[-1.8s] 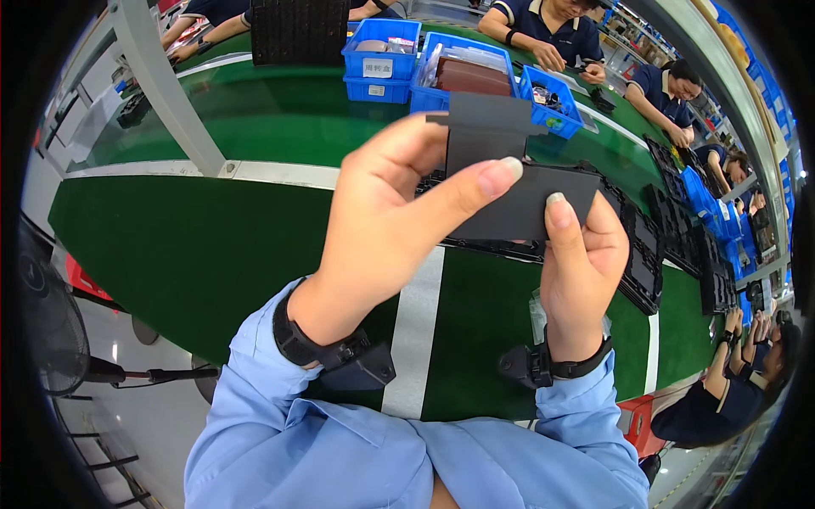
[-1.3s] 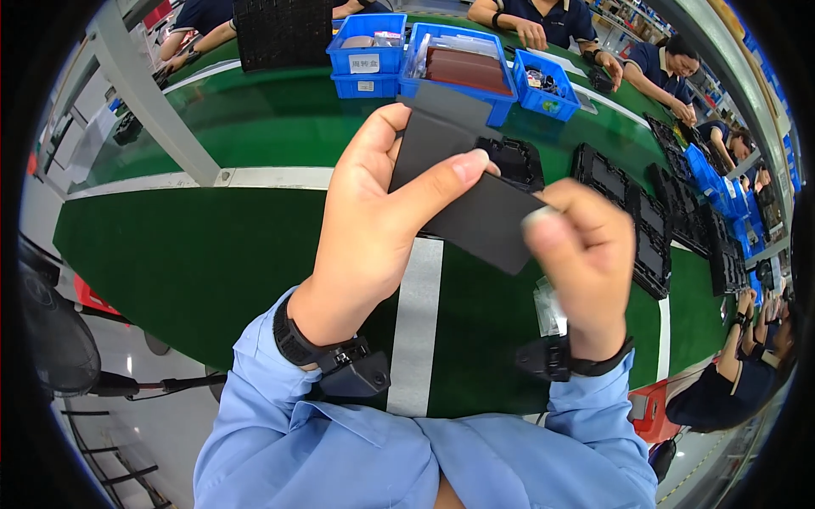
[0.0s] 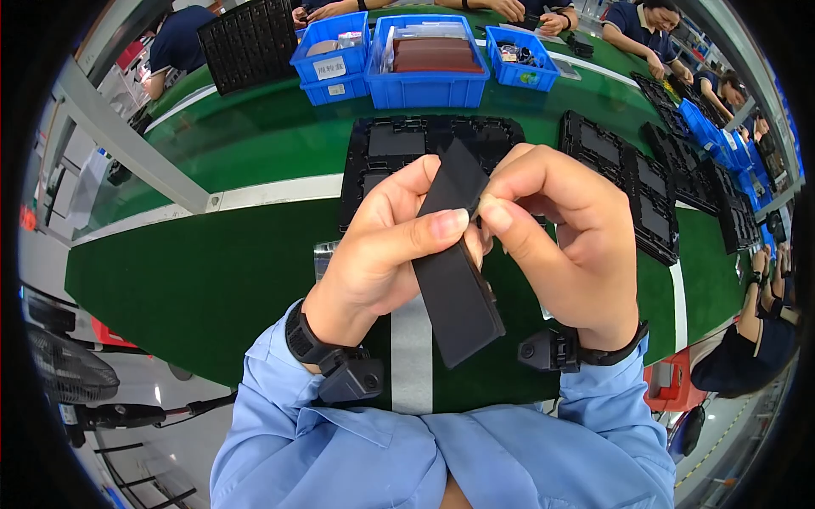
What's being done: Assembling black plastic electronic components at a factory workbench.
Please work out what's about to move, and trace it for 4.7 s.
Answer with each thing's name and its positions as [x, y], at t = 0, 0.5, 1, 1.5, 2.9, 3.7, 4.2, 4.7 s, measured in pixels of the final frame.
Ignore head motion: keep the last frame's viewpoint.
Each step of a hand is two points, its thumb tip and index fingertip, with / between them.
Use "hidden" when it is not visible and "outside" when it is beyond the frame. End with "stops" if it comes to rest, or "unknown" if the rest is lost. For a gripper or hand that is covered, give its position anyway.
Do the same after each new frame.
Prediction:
L-shaped black battery: [453, 255] [480, 265] [424, 180] [461, 260] [425, 219] [435, 249] [418, 256] [418, 259]
left hand: [452, 216]/[472, 191] [484, 251]/[493, 193] [409, 163]/[382, 108] [451, 266]/[419, 116] [392, 368]/[461, 151] [400, 349]/[494, 176] [282, 290]/[493, 183] [289, 290]/[489, 198]
right hand: [493, 210]/[497, 211] [487, 199]/[483, 175] [524, 161]/[516, 137] [442, 203]/[390, 240] [517, 180]/[513, 172] [531, 192]/[534, 208] [532, 211]/[536, 217] [542, 226]/[541, 221]

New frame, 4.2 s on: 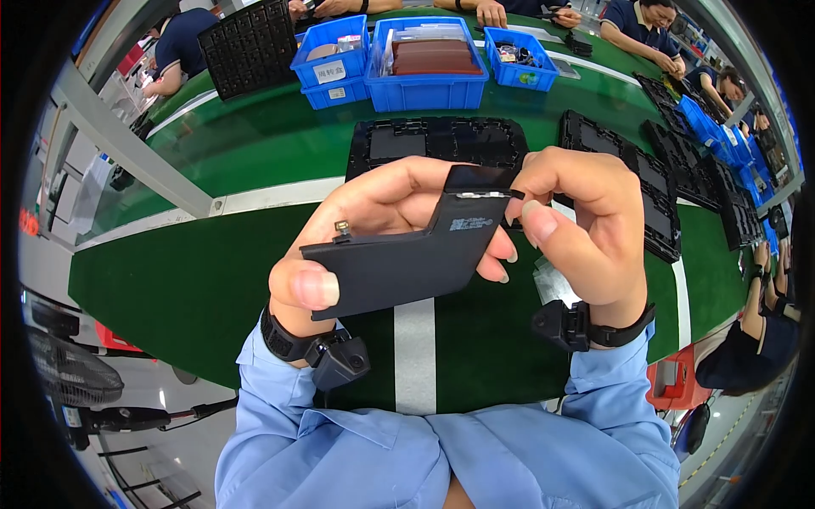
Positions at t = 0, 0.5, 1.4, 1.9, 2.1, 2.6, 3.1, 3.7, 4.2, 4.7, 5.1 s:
L-shaped black battery: [414, 258] [412, 262] [462, 240] [440, 203] [444, 200] [453, 203] [472, 232] [448, 198] [457, 191] [443, 188] [437, 222]
left hand: [281, 293]/[488, 185] [288, 293]/[484, 200] [463, 311]/[489, 174] [407, 304]/[446, 104] [392, 289]/[428, 90] [472, 296]/[437, 98] [415, 272]/[360, 70] [399, 197]/[393, 132] [384, 194]/[352, 125] [401, 173]/[434, 104] [375, 247]/[404, 210]
right hand: [527, 212]/[532, 217] [538, 226]/[537, 221] [520, 199]/[528, 201] [490, 154]/[450, 178] [489, 166]/[462, 170] [488, 169]/[468, 163] [454, 178]/[423, 207] [492, 193]/[489, 169] [507, 181]/[500, 165] [492, 177]/[483, 160] [477, 255]/[496, 234]

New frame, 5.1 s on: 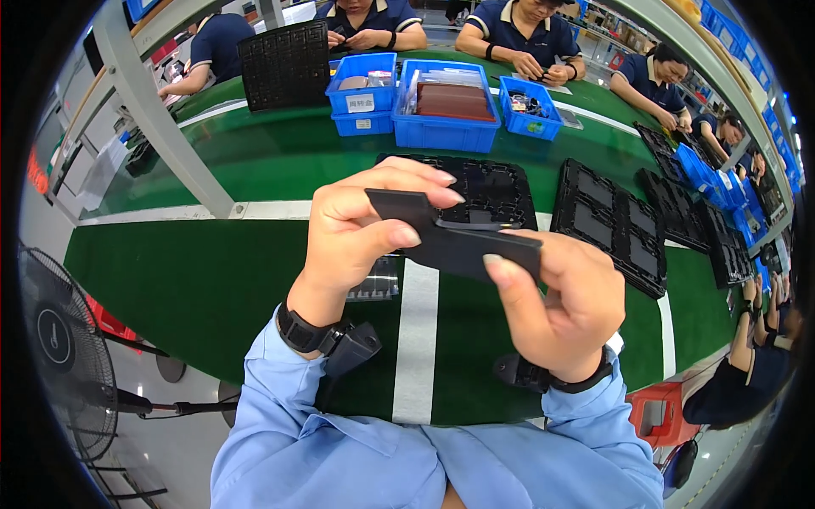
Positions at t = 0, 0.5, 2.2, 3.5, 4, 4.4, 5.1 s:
L-shaped black battery: [452, 242] [467, 270] [643, 254] stops
black plastic compartment tray: [465, 197] [465, 197] [441, 205] [607, 224] stops
left hand: [417, 242]/[433, 224] [376, 199]/[454, 199] [338, 224]/[351, 216] [555, 215]/[540, 188] [551, 204]/[542, 185] [552, 207]/[544, 187] [328, 259]/[318, 227]
right hand: [488, 260]/[503, 243] [506, 276]/[506, 262] [514, 197]/[534, 224] [651, 259]/[659, 253] [650, 259]/[657, 250] [659, 263]/[670, 254] unknown

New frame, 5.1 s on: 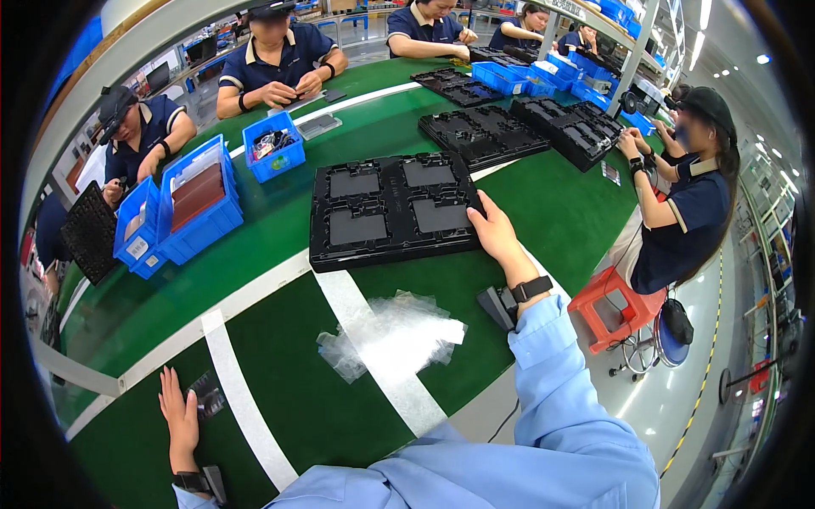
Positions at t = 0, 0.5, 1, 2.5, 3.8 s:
clear sheet of black adhesive strips: [206, 394] [206, 394] [212, 404] [294, 413] [404, 261]
left hand: [189, 392]/[170, 369] [224, 417]/[187, 372] [215, 424]/[193, 399] [284, 429]/[285, 418] [269, 420]/[253, 376]

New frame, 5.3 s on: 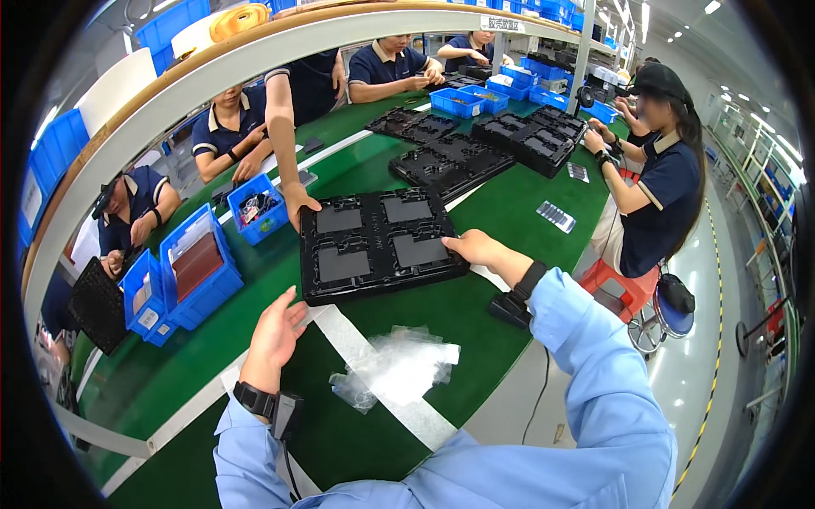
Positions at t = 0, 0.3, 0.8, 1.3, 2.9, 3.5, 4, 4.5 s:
L-shaped black battery: [418, 249] [385, 240] hidden hidden hidden hidden hidden hidden
black plastic compartment tray: [379, 241] [352, 221] [334, 131] [334, 131] hidden hidden hidden hidden
left hand: [290, 290]/[296, 294] [284, 286]/[297, 283] [211, 391]/[221, 381] [212, 412]/[219, 404] [209, 419]/[216, 409] [201, 421]/[212, 413] [209, 416]/[217, 405] [229, 405]/[236, 399]
right hand: [441, 241]/[453, 249] [423, 238]/[422, 246] [481, 243]/[464, 248] [471, 247]/[462, 248] [612, 282]/[596, 269] [531, 245]/[543, 232] [539, 239]/[549, 226] [540, 234]/[544, 238]

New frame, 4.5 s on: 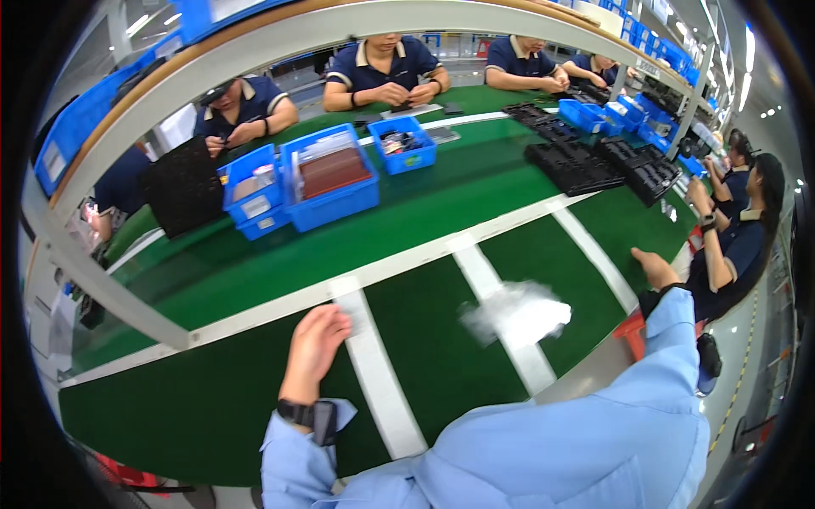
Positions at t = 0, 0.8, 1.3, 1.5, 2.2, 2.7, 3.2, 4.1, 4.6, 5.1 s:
left hand: [327, 314]/[337, 309] [324, 314]/[335, 312] [291, 305]/[300, 306] [273, 311]/[282, 313] [295, 313]/[303, 324] [287, 315]/[295, 327] [293, 317]/[299, 324] [287, 326]/[292, 333] [285, 334]/[289, 333] [293, 328]/[297, 328]
right hand: [631, 248]/[630, 255] [621, 290]/[630, 280] [609, 277]/[622, 270] [606, 264]/[611, 267] [627, 209]/[617, 209] [624, 214]/[616, 214] [616, 213]/[609, 215] [662, 218]/[671, 221] [661, 224]/[670, 225] [650, 232]/[661, 231]

